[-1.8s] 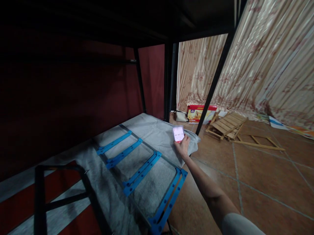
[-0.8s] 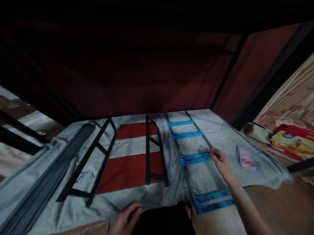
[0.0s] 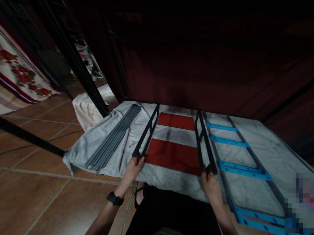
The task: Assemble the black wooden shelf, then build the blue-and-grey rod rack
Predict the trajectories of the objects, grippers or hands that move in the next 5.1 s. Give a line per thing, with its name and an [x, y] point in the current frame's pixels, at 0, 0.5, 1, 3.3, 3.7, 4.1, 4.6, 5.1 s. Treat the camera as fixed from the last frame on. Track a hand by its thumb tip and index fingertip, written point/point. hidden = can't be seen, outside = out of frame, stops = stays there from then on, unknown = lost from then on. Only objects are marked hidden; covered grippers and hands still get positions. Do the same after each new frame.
black metal side frame: [204, 142] [208, 143] [207, 143] [212, 144] stops
right hand: [203, 172]/[203, 175] [206, 172]/[204, 170] [205, 173]/[204, 169] [186, 178]/[188, 173] [164, 142]/[166, 144] [160, 145]/[165, 147] [162, 140]/[168, 143] [162, 139]/[169, 141]

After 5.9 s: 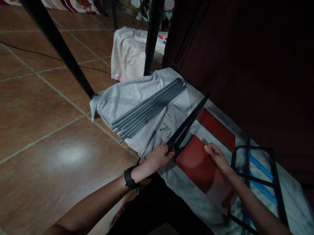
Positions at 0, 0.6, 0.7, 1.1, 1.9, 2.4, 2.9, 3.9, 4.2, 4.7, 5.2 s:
black metal side frame: [188, 124] [189, 123] [188, 123] [186, 125] [187, 124] [187, 124] [188, 125] [195, 131] [192, 127] stops
left hand: [173, 153]/[173, 156] [172, 154]/[172, 156] [172, 153]/[173, 156] [173, 154]/[173, 157] [173, 154]/[173, 156] [173, 153]/[172, 156] [172, 154]/[173, 156] [175, 160]/[177, 158] [174, 159]/[174, 158] [168, 159]/[170, 163] [166, 158]/[169, 159]
right hand: [205, 147]/[209, 152] [205, 146]/[209, 152] [205, 146]/[209, 152] [203, 146]/[208, 152] [204, 147]/[209, 152] [204, 147]/[209, 152] [203, 146]/[208, 152] [200, 146]/[205, 151] [200, 146]/[203, 151] [197, 146]/[200, 150] [199, 146]/[198, 149]

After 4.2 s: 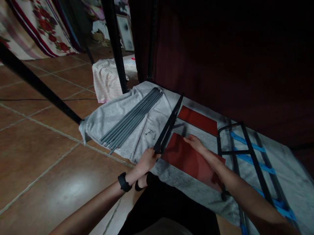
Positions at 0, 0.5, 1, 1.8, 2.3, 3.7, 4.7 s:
black metal side frame: [169, 124] [171, 126] [171, 126] [175, 129] stops
wide red-brown wooden board: [192, 161] [192, 162] [193, 162] [196, 163] stops

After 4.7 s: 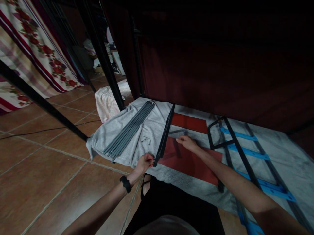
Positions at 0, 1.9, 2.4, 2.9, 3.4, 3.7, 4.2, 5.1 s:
wide red-brown wooden board: [189, 161] [195, 167] [195, 169] [190, 170] stops
right hand: [176, 139]/[177, 142] [174, 157]/[171, 153] [166, 160]/[157, 145] [167, 157]/[157, 145] [168, 156]/[157, 145] stops

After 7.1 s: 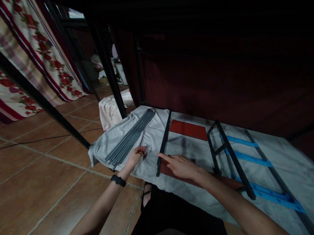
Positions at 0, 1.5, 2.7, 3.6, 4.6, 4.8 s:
black metal side frame: [165, 141] [157, 141] [164, 143] [165, 143] [161, 144] [161, 144]
wide red-brown wooden board: [197, 178] [181, 177] [201, 181] [201, 180] [197, 180] [197, 180]
small screw: [145, 151] [156, 159] stops
left hand: [147, 154]/[149, 152] [151, 159]/[158, 160] [159, 159]/[159, 159] [158, 157]/[156, 161] [157, 158]/[157, 159] [158, 160]/[158, 161]
right hand: [169, 166]/[157, 155] [168, 167]/[158, 155] [165, 164]/[165, 162] [165, 164]/[163, 164] stops

